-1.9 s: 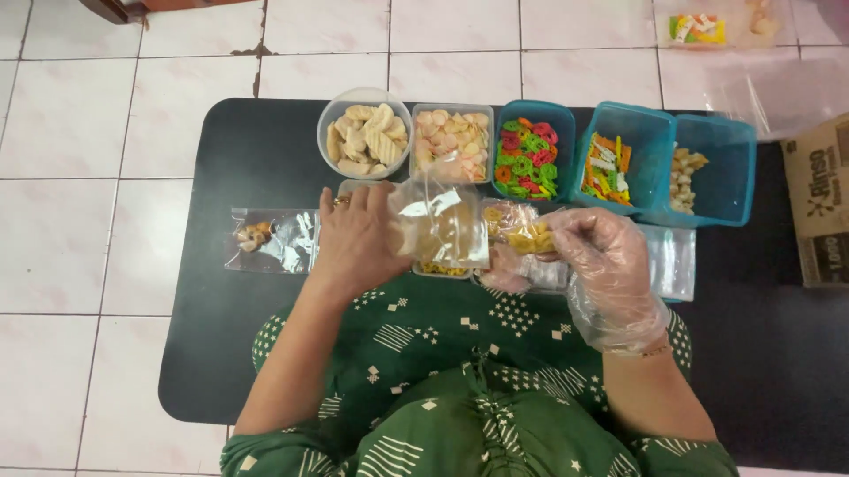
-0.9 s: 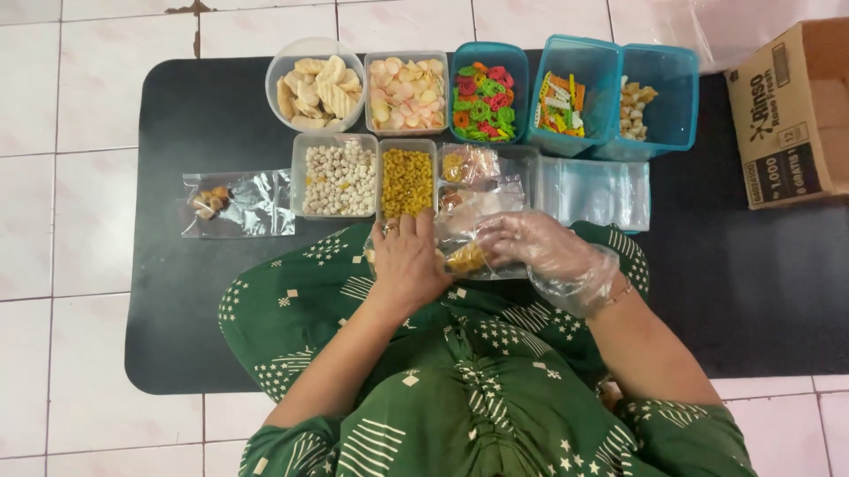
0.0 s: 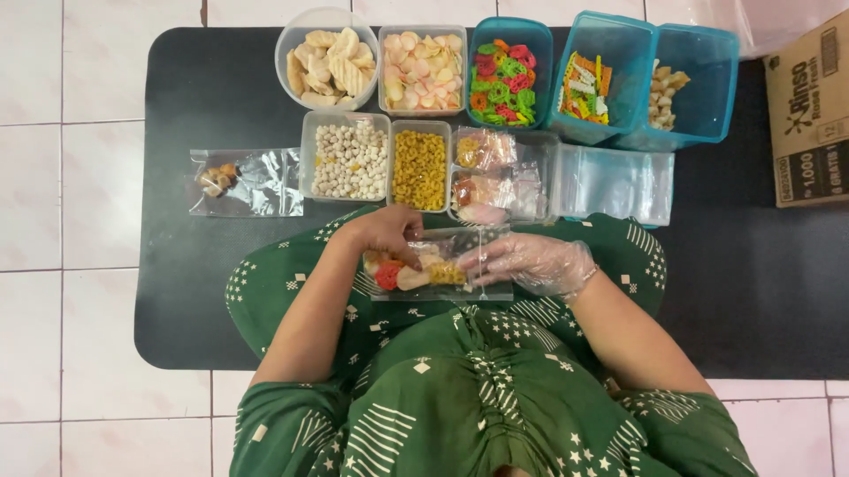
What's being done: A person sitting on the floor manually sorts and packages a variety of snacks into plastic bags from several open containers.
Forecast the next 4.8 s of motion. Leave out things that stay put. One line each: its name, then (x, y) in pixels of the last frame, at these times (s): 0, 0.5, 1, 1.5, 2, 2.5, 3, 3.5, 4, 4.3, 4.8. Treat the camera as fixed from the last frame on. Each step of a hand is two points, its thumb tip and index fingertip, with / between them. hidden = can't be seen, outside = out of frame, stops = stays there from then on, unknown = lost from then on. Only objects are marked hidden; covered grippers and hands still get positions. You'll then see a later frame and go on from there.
clear zip bag of mixed colorful crackers: (438, 264) (438, 260) (447, 269) (451, 268) (460, 258) (465, 262) (452, 275) (448, 277) (446, 278) (449, 275) (444, 280)
small sachet of yellow snacks: (447, 273) (453, 270) (463, 285) (470, 289) (483, 248) (491, 263) (471, 299) (463, 297) (454, 301) (457, 301) (448, 303)
left hand: (417, 270)/(416, 243) (409, 257)/(417, 234) (423, 294)/(438, 270) (431, 294)/(433, 279) (438, 276)/(444, 260) (440, 283)/(448, 264) (442, 291)/(453, 273) (436, 291)/(445, 272) (437, 287)/(449, 268) (443, 278)/(457, 260) (445, 272)/(456, 261)
right hand: (491, 268)/(465, 261) (502, 262)/(474, 260) (503, 277)/(477, 281) (502, 282)/(483, 286) (515, 251)/(503, 242) (524, 258)/(511, 253) (503, 297)/(476, 299) (498, 295)/(471, 296) (489, 296)/(461, 297) (501, 290)/(473, 291) (486, 295)/(459, 293)

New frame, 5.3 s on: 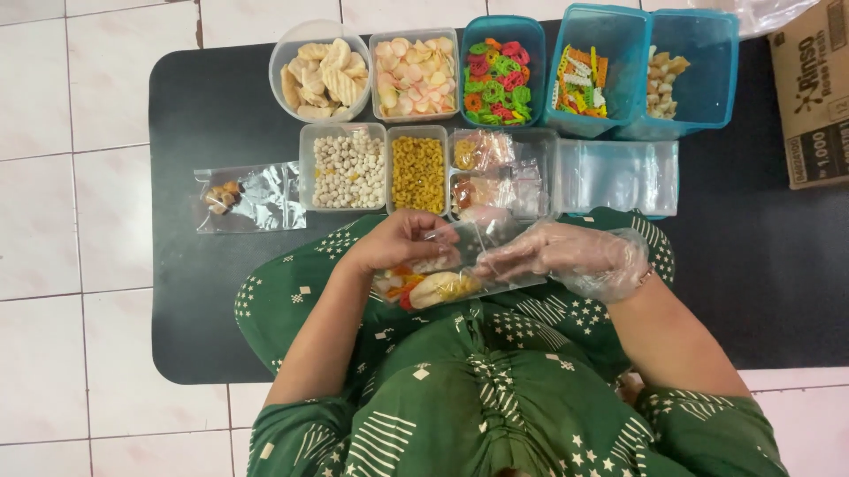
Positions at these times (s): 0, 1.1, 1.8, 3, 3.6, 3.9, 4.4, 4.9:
clear zip bag of mixed colorful crackers: (451, 265) (468, 231) (400, 180) (268, 145) (273, 146) (306, 137) (312, 134) (283, 118)
small sachet of yellow snacks: (455, 285) (473, 254) (406, 210) (280, 169) (282, 174) (320, 160) (320, 160) (287, 143)
left hand: (446, 256)/(456, 243) (435, 288)/(423, 215) (330, 208)/(354, 184) (205, 173)/(235, 147) (214, 176)/(239, 148) (242, 169)/(269, 151) (241, 165)/(261, 145) (213, 162)/(242, 139)
right hand: (531, 266)/(483, 267) (497, 231)/(490, 241) (447, 174)/(431, 184) (478, 187)/(483, 179) (610, 66)/(608, 59) (603, 82)/(605, 76) (467, 128)/(467, 123) (438, 146)/(440, 145)

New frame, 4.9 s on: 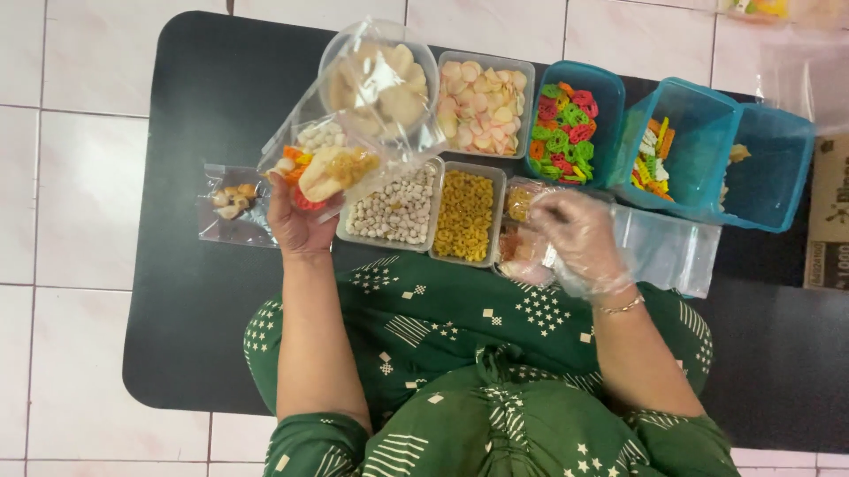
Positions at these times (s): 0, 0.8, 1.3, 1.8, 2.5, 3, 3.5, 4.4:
clear zip bag of mixed colorful crackers: (352, 139) (372, 158) (380, 158) (380, 166) (382, 167) (384, 167) (390, 173) (467, 223)
small sachet of yellow snacks: (350, 167) (370, 185) (378, 188) (378, 191) (380, 193) (382, 194) (387, 199) (466, 248)
small sachet of red-brown seasoning: hidden hidden hidden hidden hidden hidden (516, 241) (583, 235)
left hand: (268, 177)/(300, 153) (286, 180)/(313, 160) (294, 180)/(321, 159) (295, 180)/(323, 160) (294, 179)/(324, 159) (297, 180)/(327, 160) (305, 180)/(333, 160) (390, 211)/(412, 198)
right hand: (530, 214)/(531, 213) (539, 218)/(541, 202) (518, 206)/(534, 192) (519, 211)/(537, 190) (542, 209)/(548, 199) (512, 250)/(520, 243) (526, 242)/(530, 243) (598, 237)/(608, 215)

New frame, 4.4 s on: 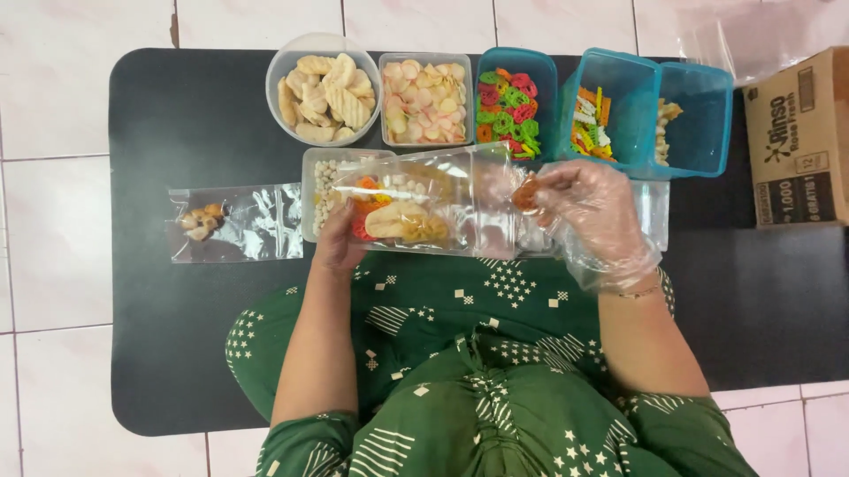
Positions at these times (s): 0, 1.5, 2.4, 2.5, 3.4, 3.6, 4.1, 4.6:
clear zip bag of mixed colorful crackers: (424, 205) (454, 223) stops
small sachet of yellow snacks: (427, 229) (452, 243) stops
small sachet of red-brown seasoning: (528, 196) (492, 221) (478, 228) (485, 221) (477, 223) stops
left hand: (347, 201)/(369, 188) (387, 213)/(395, 194) (392, 213)/(402, 190) (395, 215)/(402, 192) (401, 219)/(407, 193) (400, 218)/(405, 194) stops
right hand: (541, 195)/(548, 174) (532, 213)/(517, 202) (513, 224)/(489, 191) (523, 225)/(500, 187) (525, 226)/(483, 191) (528, 222)/(487, 190) (509, 209)/(488, 198) (512, 240)/(504, 214)

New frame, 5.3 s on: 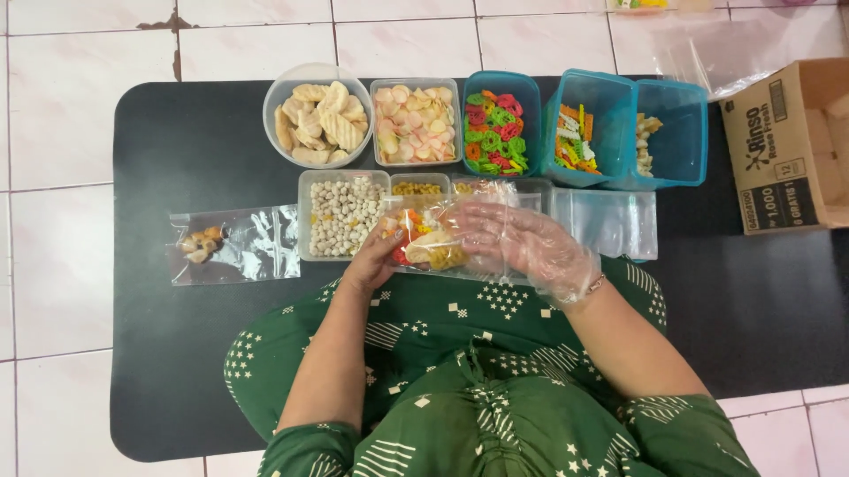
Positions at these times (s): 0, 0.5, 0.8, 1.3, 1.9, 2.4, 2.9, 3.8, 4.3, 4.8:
clear zip bag of mixed colorful crackers: (454, 237) (453, 237) (450, 237) (398, 190) (354, 175) (350, 176) (349, 179) (354, 178) (395, 195) (390, 192)
small sachet of yellow snacks: (447, 256) (446, 255) (443, 254) (390, 216) (344, 207) (342, 207) (340, 207) (348, 209) (396, 220) (382, 222)
left hand: (403, 235)/(405, 210) (401, 234)/(403, 210) (397, 233)/(400, 207) (326, 212)/(341, 194) (282, 210)/(305, 190) (276, 209)/(298, 187) (275, 209)/(298, 185) (284, 208)/(306, 188) (338, 213)/(337, 195) (319, 219)/(334, 202)
right hand: (503, 222)/(472, 208) (506, 217)/(476, 211) (503, 216)/(471, 208) (602, 201)/(586, 201) (511, 222)/(510, 216) (460, 248)/(469, 233) (483, 244)/(486, 233) (480, 241)/(487, 229) (474, 244)/(490, 232) (496, 234)/(501, 231)

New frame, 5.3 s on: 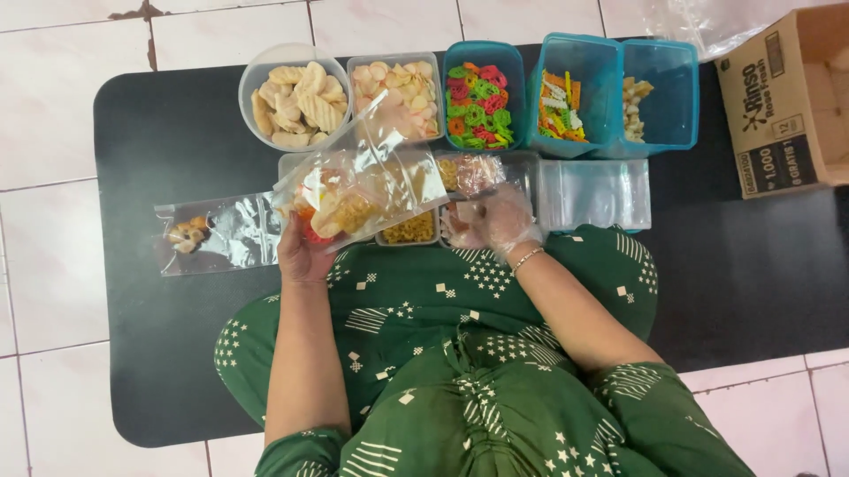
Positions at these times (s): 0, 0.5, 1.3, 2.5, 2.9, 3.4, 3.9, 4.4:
small sachet of yellow snacks: (352, 212) (346, 211) (346, 212) (347, 212) (349, 210) (350, 212) (349, 209) (369, 214)
small sachet of beige powder: hidden hidden hidden hidden hidden (476, 208) (485, 205) (515, 180)
right hand: (471, 217)/(478, 212) (501, 208)/(500, 203) (461, 203)/(463, 192) (453, 228)/(470, 203) (470, 207)/(471, 198) (482, 208)/(484, 203) (490, 190)/(490, 191) (532, 174)/(542, 149)

